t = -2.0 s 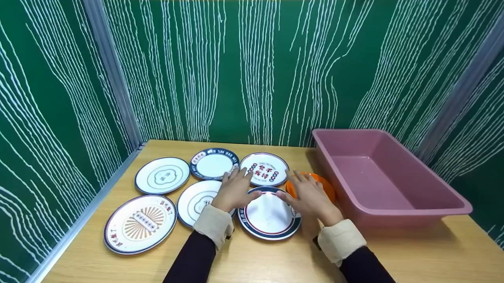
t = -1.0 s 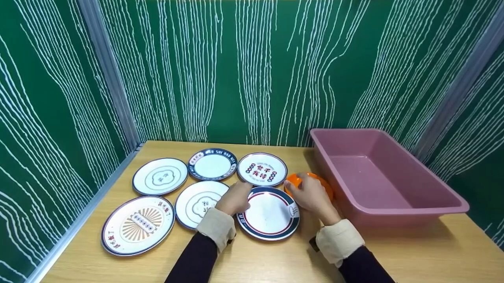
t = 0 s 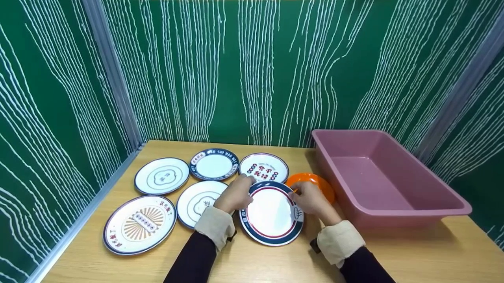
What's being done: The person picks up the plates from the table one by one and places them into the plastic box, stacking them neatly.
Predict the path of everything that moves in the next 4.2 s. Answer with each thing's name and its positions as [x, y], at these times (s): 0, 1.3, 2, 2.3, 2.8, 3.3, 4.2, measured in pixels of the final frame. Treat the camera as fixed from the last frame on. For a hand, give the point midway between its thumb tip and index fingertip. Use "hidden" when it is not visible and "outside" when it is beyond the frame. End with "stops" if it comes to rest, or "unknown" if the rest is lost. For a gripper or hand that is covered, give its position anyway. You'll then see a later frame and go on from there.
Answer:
white plate with dark teal rim and red ring: [272, 213] [283, 199] [324, 161] [345, 153] [365, 157] [367, 166] [368, 181]
left hand: [264, 188] [236, 173] [206, 180] [203, 184] [199, 191] stops
right hand: [298, 191] [316, 175] [368, 154] [389, 155] [404, 163] [402, 171] [395, 180]

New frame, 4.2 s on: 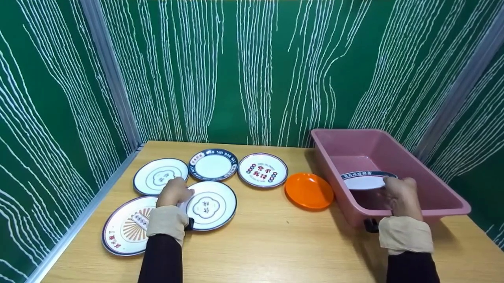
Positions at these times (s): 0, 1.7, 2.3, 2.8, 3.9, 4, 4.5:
white plate with thin blue rim and flower outline: [206, 206] [207, 205] [211, 204] [216, 193] [244, 169] [247, 167] [262, 164]
left hand: [201, 189] [195, 190] [199, 182] [204, 173] [226, 159] [229, 159] [243, 158]
right hand: [395, 179] [407, 169] [391, 155] [373, 149] [327, 155] [321, 158] [300, 166]

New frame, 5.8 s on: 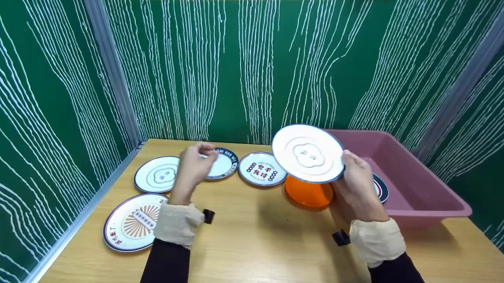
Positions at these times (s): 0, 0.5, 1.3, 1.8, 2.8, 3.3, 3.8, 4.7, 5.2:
white plate with thin blue rim and flower outline: [308, 153] [335, 146] [371, 150] [378, 161] [373, 176] [371, 180] [370, 179] [368, 182] hidden
white plate with orange sunburst pattern: [140, 222] [140, 222] [140, 222] [144, 220] [153, 221] [166, 216] [180, 212] [195, 197] [201, 179]
left hand: [226, 150] [180, 156] [134, 187] [130, 199] [129, 203] unknown
right hand: [352, 147] [378, 145] [417, 152] [421, 163] [403, 176] [399, 176] [398, 176] [396, 167] unknown

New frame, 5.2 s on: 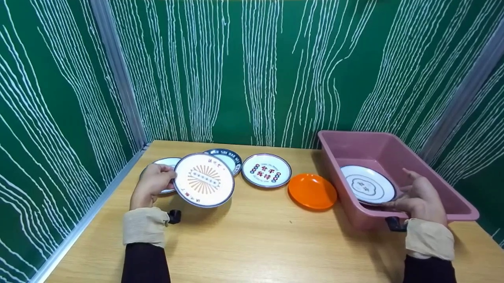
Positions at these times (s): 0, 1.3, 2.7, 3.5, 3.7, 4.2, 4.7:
white plate with orange sunburst pattern: [204, 180] [230, 159] [272, 155] [282, 156] [290, 154] [309, 151] [347, 152]
left hand: [186, 171] [210, 158] [253, 163] [261, 164] [252, 161] [188, 162] [153, 175]

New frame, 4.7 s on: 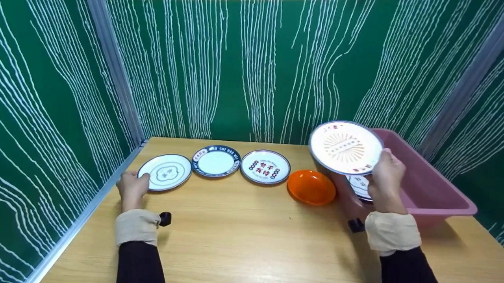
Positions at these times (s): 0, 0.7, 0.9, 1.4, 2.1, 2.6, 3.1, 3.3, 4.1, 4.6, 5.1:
white plate with orange sunburst pattern: [346, 148] [376, 156] [376, 158] [370, 168] [368, 173] [367, 176] stops
white plate with thin blue rim and flower outline: [165, 172] [165, 173] [165, 172] [165, 172] [165, 171] [165, 171] [165, 171] [165, 171] [164, 171] [165, 160] [174, 148]
left hand: [151, 172] [157, 184] [161, 186] [161, 188] [160, 189] [160, 188] [159, 189] [159, 188] [156, 182] [157, 170] [161, 156]
right hand: [390, 146] [420, 160] [418, 162] [399, 169] [388, 176] [396, 166] [394, 179] [395, 180] unknown

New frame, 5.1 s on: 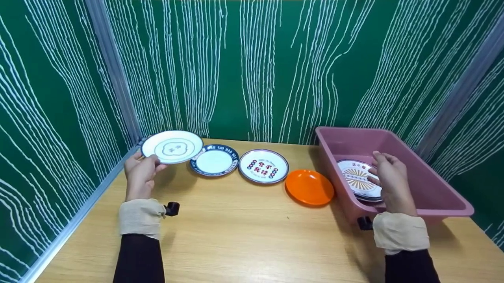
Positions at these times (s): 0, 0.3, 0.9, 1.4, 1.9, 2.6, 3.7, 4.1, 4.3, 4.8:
white plate with thin blue rim and flower outline: [172, 147] [183, 144] [214, 136] [242, 142] [263, 149] [280, 155] [337, 139] [358, 139] [370, 142] [381, 152]
left hand: [159, 154] [168, 152] [197, 143] [224, 146] [242, 149] [261, 155] [244, 162] [220, 166] [215, 168] [210, 171]
right hand: [386, 151] [374, 146] [351, 144] [327, 148] [315, 152] [322, 154] [381, 140] [405, 141] [415, 145] [427, 157]

